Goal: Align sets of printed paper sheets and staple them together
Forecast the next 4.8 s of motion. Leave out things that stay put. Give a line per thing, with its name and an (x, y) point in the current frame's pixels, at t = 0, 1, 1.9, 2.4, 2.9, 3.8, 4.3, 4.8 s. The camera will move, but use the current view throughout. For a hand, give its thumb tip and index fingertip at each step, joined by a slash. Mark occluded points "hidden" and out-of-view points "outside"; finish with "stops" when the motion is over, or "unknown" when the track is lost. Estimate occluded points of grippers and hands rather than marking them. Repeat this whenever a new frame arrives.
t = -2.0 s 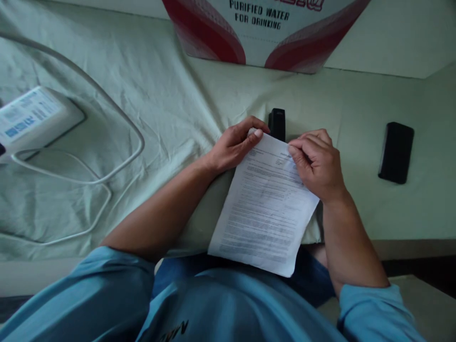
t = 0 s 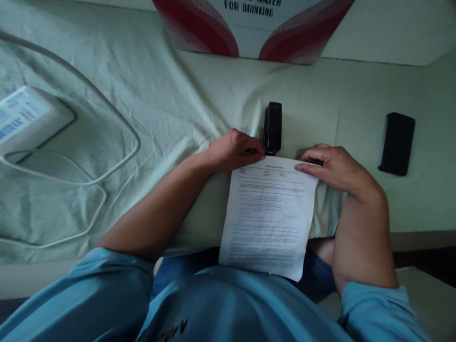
left hand: (259, 156)/(261, 161) (263, 155)/(264, 160) (254, 148)/(246, 155) (240, 194)/(236, 204) (233, 209)/(229, 222) (241, 164)/(243, 158) (262, 146)/(261, 152) (259, 145)/(256, 148)
right hand: (296, 166)/(297, 168) (293, 168)/(298, 176) (292, 163)/(296, 171) (294, 163)/(303, 173) (295, 166)/(298, 171) (297, 160)/(293, 166) (299, 155)/(294, 163) (296, 152)/(290, 150)

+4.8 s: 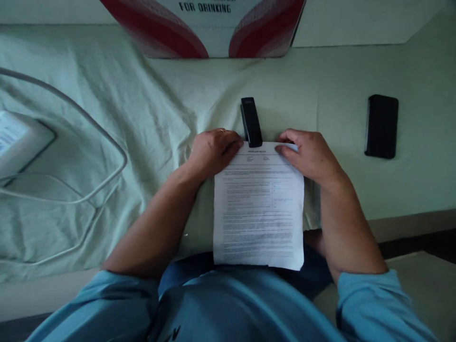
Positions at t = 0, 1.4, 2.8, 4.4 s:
stack of printed paper sheets: (259, 205) (256, 202) (267, 185) (299, 142)
black stapler: (251, 122) (249, 121) (245, 110) hidden
left hand: (239, 143)/(240, 147) (238, 140)/(237, 144) (221, 125)/(229, 134) (202, 111)/(230, 121)
right hand: (278, 146)/(273, 145) (263, 145)/(240, 137) (301, 141)/(302, 133) unknown

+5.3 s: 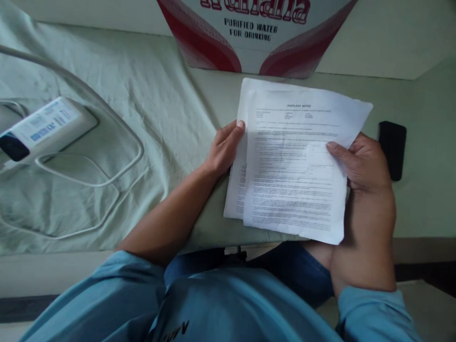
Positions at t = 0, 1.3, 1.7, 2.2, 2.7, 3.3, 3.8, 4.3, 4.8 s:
stack of printed paper sheets: (296, 160) (296, 164) (296, 162) (294, 161) (293, 166) (284, 170) (300, 154) (291, 155) (297, 156)
right hand: (323, 145)/(327, 134) (321, 149)/(323, 139) (319, 151)/(322, 139) (320, 148)/(321, 140) (318, 149)/(319, 147) (312, 156)/(313, 154) unknown

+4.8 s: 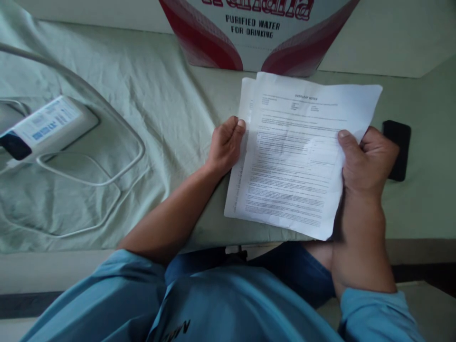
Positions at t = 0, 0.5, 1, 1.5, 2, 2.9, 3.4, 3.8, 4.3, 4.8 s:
stack of printed paper sheets: (298, 156) (298, 156) (289, 159) (286, 160) (283, 159) (277, 156) (275, 155) (275, 159) (273, 181) (278, 203)
left hand: (250, 119)/(232, 140) (251, 117)/(231, 141) (249, 115)/(233, 141) (244, 114)/(230, 141) (245, 115)/(232, 141) (249, 118)/(233, 139) (247, 117)/(237, 138) (256, 129)/(242, 137) (274, 150)/(255, 154) (270, 145)/(262, 149)
right hand: (339, 134)/(341, 144) (339, 136)/(344, 146) (335, 137)/(338, 153) (330, 137)/(334, 154) (326, 137)/(331, 154) (318, 140)/(331, 122) (315, 141)/(321, 137) (315, 144)/(324, 135) (317, 145)/(313, 140) (308, 159)/(305, 164)

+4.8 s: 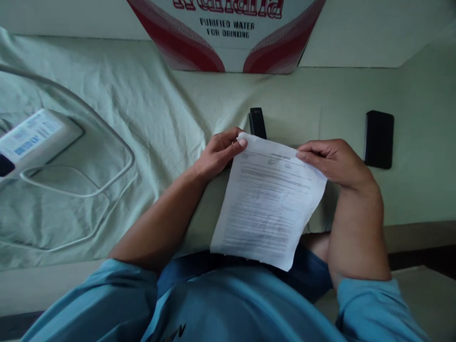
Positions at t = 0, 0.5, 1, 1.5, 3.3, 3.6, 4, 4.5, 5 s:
stack of printed paper sheets: (267, 199) (265, 209) (270, 212) (269, 206) (269, 200) (270, 188) (266, 165) (276, 164) (299, 147)
black stapler: (257, 124) (257, 124) (257, 124) (260, 129) (263, 132) (263, 132) hidden hidden hidden
left hand: (253, 143)/(249, 148) (254, 154)/(251, 157) (251, 156)/(253, 158) (241, 145)/(262, 129) (211, 111)/(243, 127) unknown
right hand: (294, 154)/(292, 160) (284, 162)/(284, 169) (281, 159)/(279, 163) (284, 152)/(277, 154) (287, 155)/(286, 156) (301, 137)/(301, 137) (301, 147)/(305, 133) (309, 135)/(311, 137) (349, 119)/(355, 114)

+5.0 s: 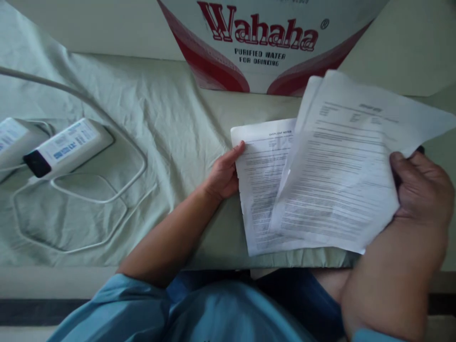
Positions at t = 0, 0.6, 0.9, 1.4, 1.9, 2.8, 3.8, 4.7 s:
stack of printed paper sheets: (321, 176) (294, 186) stops
left hand: (246, 142)/(267, 156) (233, 130)/(266, 144) (238, 132)/(263, 141) (247, 143)/(261, 152) (247, 142)/(262, 150) (247, 142)/(260, 156) unknown
right hand: (378, 153)/(384, 147) (326, 160)/(338, 160) (325, 160)/(336, 161) (324, 159)/(334, 162) (324, 159)/(332, 162) (326, 158)/(335, 163) (327, 159)/(337, 162) (330, 159)/(338, 161)

